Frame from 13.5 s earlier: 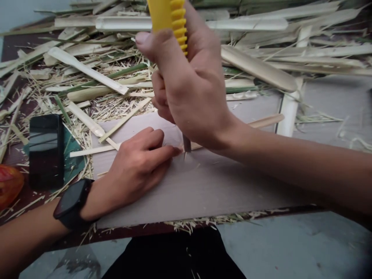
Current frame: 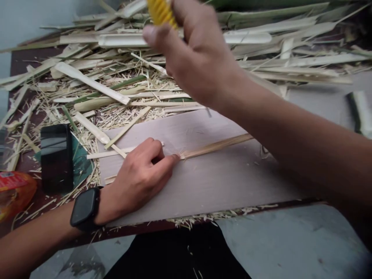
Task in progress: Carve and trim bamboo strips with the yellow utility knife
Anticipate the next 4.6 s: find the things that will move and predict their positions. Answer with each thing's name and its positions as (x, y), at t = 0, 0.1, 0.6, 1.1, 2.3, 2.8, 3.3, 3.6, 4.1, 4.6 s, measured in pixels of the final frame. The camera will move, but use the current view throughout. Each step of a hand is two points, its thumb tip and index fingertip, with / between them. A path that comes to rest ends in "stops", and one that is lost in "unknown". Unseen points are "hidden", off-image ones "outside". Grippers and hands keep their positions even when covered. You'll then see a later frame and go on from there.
yellow utility knife: (172, 28) (160, 70) (162, 94) stops
thin tan bamboo strip: (186, 155) (185, 158) (177, 161) (180, 196) (167, 141) (170, 166) (187, 251) outside outside (168, 145)
left hand: (174, 161)/(175, 160) (173, 162)/(174, 158) (169, 165)/(162, 168) (170, 198)/(154, 200) (155, 153)/(145, 151) (155, 168)/(137, 177) (176, 260)/(148, 247) outside outside (160, 152)/(148, 165)
right hand: (139, 52)/(156, 56) (142, 69)/(156, 67) (181, 167)/(205, 164) (183, 219)/(208, 199) (185, 136)/(172, 127) (178, 165)/(200, 160) (196, 266)/(222, 229) outside/(241, 274) outside (178, 143)/(199, 149)

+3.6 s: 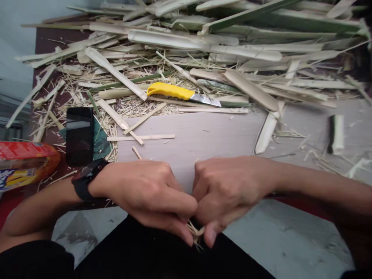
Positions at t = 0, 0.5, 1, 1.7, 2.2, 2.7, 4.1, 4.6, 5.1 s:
yellow utility knife: (181, 93) (181, 93) (181, 93) (181, 93) (181, 93) (181, 93) (238, 51) (254, 72) (232, 79)
thin tan bamboo strip: (197, 231) (195, 246) (184, 136) (199, 159) (211, 185) (201, 158) (190, 149) (190, 146) (188, 146)
left hand: (187, 239)/(167, 227) (189, 254)/(159, 235) (180, 140)/(166, 149) (195, 163)/(190, 168) (208, 191)/(199, 192) (198, 164)/(189, 167) (179, 148)/(183, 151) stops
right hand: (210, 253)/(225, 221) (209, 259)/(222, 232) (191, 136)/(207, 143) (197, 164)/(204, 156) (212, 196)/(202, 174) unknown

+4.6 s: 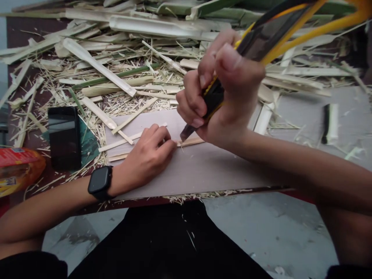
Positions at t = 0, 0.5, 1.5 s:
yellow utility knife: (247, 58) (219, 70) (185, 86)

